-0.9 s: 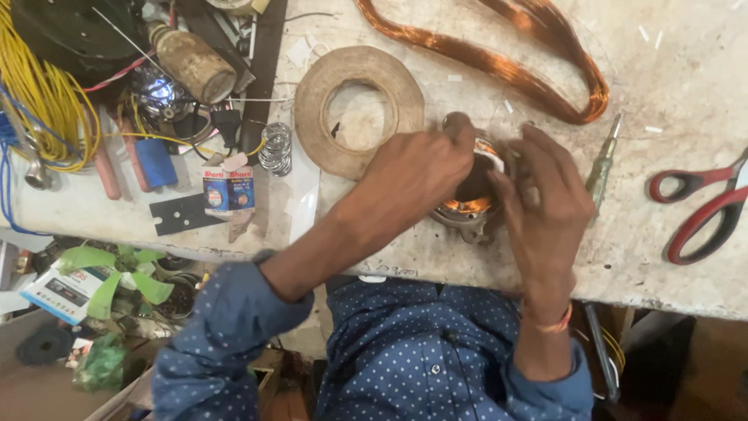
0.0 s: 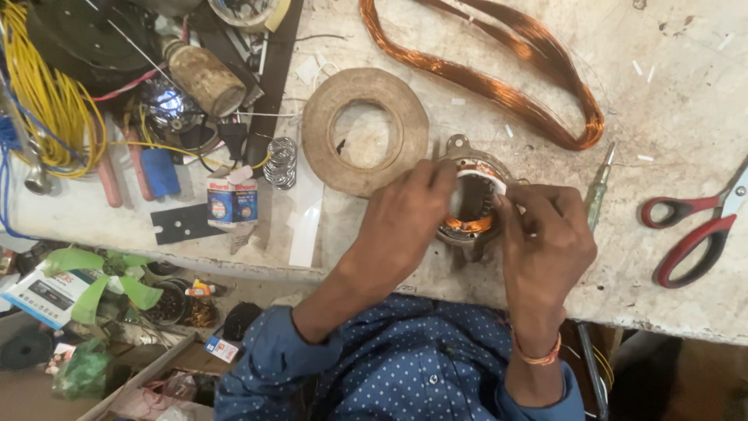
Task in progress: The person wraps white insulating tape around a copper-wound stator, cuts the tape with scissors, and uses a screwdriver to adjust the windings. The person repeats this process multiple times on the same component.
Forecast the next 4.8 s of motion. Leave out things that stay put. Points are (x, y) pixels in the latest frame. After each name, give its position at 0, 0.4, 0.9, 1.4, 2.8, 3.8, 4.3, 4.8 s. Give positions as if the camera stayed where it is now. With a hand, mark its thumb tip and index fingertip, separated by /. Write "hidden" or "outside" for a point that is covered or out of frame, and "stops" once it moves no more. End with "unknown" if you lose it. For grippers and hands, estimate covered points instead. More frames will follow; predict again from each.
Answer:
copper-wound stator in metal housing: (473, 199) (469, 197) (470, 205) (469, 205) (484, 215) (478, 212) (478, 206) (474, 216)
left hand: (437, 196)/(445, 169) (449, 198)/(437, 189) (453, 220)/(446, 193) (453, 239)/(465, 213) (467, 195)/(485, 163) (477, 184)/(482, 154) (473, 181)/(478, 154) (390, 209)/(379, 163)
right hand: (499, 200)/(511, 192) (501, 198)/(510, 191) (517, 208)/(528, 193) (511, 205)/(521, 181) (504, 191)/(507, 166) (497, 188)/(508, 158) (499, 183)/(508, 159) (544, 203)/(559, 182)

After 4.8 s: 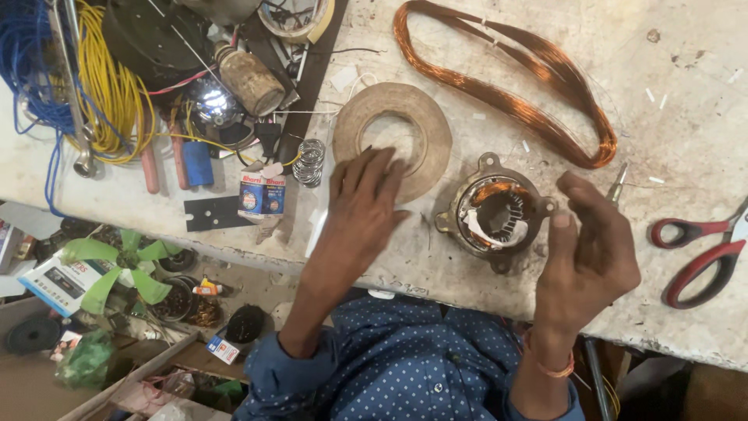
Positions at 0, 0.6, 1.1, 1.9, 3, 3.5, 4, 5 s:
roll of white insulating tape: (392, 141) (413, 194) (403, 200) (412, 183) (414, 161) (426, 143) (424, 135) (407, 114)
red-handled scissors: (727, 236) (727, 236) (727, 236) (727, 236) (727, 236) (727, 236) (727, 236) (709, 232)
left hand: (408, 211)/(402, 165) (412, 274)/(398, 202) (371, 214)/(404, 175) (419, 266)/(415, 196) (416, 224)/(417, 170) (468, 215)/(431, 159) (421, 179)/(411, 175) (385, 142)/(391, 135)
right hand: (558, 210)/(573, 190) (430, 257)/(455, 206) (413, 247)/(448, 184) (467, 201)/(475, 200) (520, 230)/(509, 233) (440, 286)/(455, 279) (425, 304)/(434, 289) (659, 268)/(718, 261)

